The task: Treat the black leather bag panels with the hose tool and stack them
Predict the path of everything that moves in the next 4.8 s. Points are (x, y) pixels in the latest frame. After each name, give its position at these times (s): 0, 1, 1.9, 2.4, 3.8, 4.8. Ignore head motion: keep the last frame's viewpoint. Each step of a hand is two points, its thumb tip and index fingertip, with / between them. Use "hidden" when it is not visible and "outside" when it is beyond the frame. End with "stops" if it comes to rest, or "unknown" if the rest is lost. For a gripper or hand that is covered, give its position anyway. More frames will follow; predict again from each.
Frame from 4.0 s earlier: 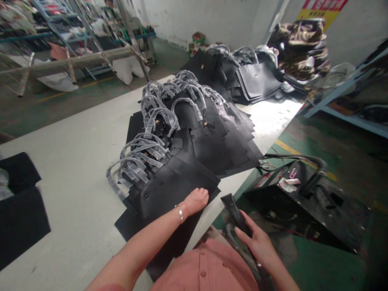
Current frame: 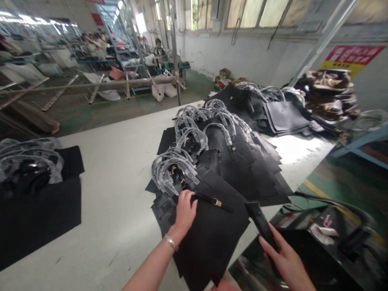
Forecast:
black hose tool with flat nozzle: hidden (220, 193) (236, 199) hidden (216, 224) (209, 211)
left hand: (192, 199)/(194, 192) (200, 200)/(202, 193) (214, 212)/(214, 198) (215, 214)/(213, 212) (174, 207)/(175, 204) (183, 226)/(180, 207)

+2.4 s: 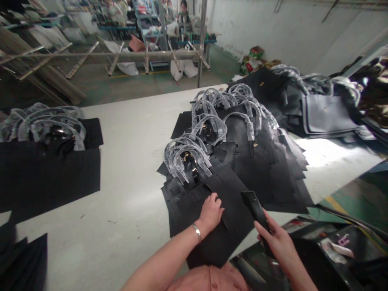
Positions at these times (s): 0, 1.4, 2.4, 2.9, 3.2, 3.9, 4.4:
black hose tool with flat nozzle: hidden (225, 220) (219, 205) (212, 195) (241, 207) (256, 244) (239, 220)
black leather bag panel with handle: (216, 218) (213, 225) (216, 219) (213, 217) (211, 220) (182, 228) (89, 248)
left hand: (223, 209)/(222, 206) (184, 194)/(185, 192) (190, 213)/(189, 195) (190, 212)/(189, 194) (192, 208)/(188, 194) (153, 197)/(151, 196) (199, 218)/(203, 205)

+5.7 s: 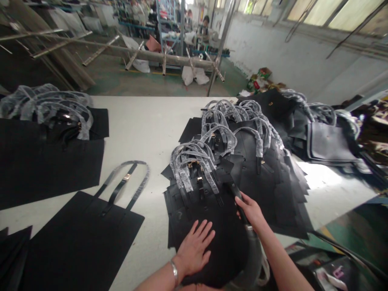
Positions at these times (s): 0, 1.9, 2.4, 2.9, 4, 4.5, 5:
black hose tool with flat nozzle: (239, 200) (175, 219) (180, 215) (178, 205) (185, 218) (183, 212) (180, 204)
right hand: (237, 199)/(237, 192) (175, 225)/(178, 210) (178, 218)/(181, 209) (176, 211)/(182, 200) (184, 224)/(187, 213) (179, 214)/(183, 206) (176, 209)/(182, 201)

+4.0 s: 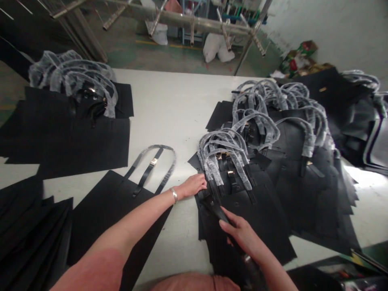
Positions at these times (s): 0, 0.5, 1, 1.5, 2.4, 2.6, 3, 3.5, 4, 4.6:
black hose tool with flat nozzle: (219, 213) (216, 207) (214, 198) (215, 200) (215, 207) (215, 207) (215, 207) (215, 207) (207, 190) (208, 214)
left hand: (207, 185)/(204, 187) (204, 215)/(207, 209) (206, 218)/(209, 211) (210, 223)/(212, 216) (199, 180)/(196, 181) (197, 180)/(197, 181) (200, 186)/(198, 187) (199, 194)/(199, 195) (205, 221)/(209, 212) (196, 193)/(196, 192)
right hand: (221, 221)/(219, 207) (215, 209)/(214, 199) (212, 205)/(214, 194) (213, 206)/(216, 195) (215, 212)/(216, 200) (216, 213)/(216, 201) (215, 213)/(216, 201) (215, 213)/(215, 201) (205, 194)/(209, 185) (209, 221)/(209, 208)

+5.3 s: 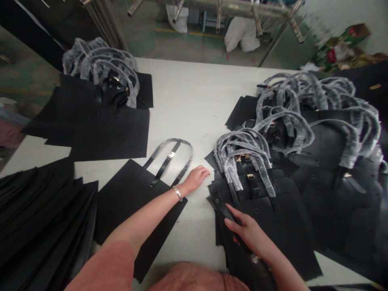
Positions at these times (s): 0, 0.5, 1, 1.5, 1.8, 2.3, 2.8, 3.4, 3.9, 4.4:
black hose tool with flat nozzle: (224, 213) (219, 203) (227, 202) (222, 204) (236, 212) (289, 277) (295, 266) (285, 247) (284, 258) (281, 253)
left hand: (209, 174)/(207, 179) (222, 234)/(226, 224) (220, 231)/(227, 221) (219, 230)/(225, 225) (222, 225)/(227, 224) (251, 182)/(262, 181) (249, 208)/(245, 200) (266, 247)/(255, 239) (255, 235)/(249, 231) (256, 240)/(256, 229)
right hand: (226, 219)/(224, 206) (220, 208)/(219, 197) (225, 207)/(225, 195) (223, 210)/(223, 195) (240, 229)/(240, 204) outside/(290, 265) (302, 290)/(293, 253) (292, 261)/(274, 229) (294, 281)/(276, 243) (287, 271)/(271, 238)

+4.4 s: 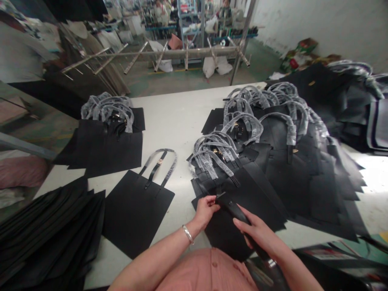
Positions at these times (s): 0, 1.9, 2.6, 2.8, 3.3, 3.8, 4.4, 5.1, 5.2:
black hose tool with flat nozzle: (235, 211) (335, 271) (230, 216) (221, 208) (200, 193) (197, 177) (192, 213) (198, 193) (199, 196)
black leather bag panel with handle: (239, 213) (228, 211) (212, 213) (213, 214) (214, 215) (212, 217) (208, 210) (206, 213) (206, 214)
left hand: (222, 209)/(223, 202) (195, 195)/(202, 198) (216, 229)/(219, 218) (216, 231)/(220, 222) (218, 236)/(220, 228) (216, 234)/(218, 227) (178, 201)/(182, 195) (178, 199)/(182, 189) (178, 199)/(182, 189)
right hand: (233, 217)/(232, 205) outside/(328, 265) (229, 217)/(230, 208) (219, 210)/(222, 202) (197, 195)/(200, 189) (193, 182)/(199, 173) (190, 216)/(193, 206) (194, 196)/(198, 189) (195, 195)/(200, 190)

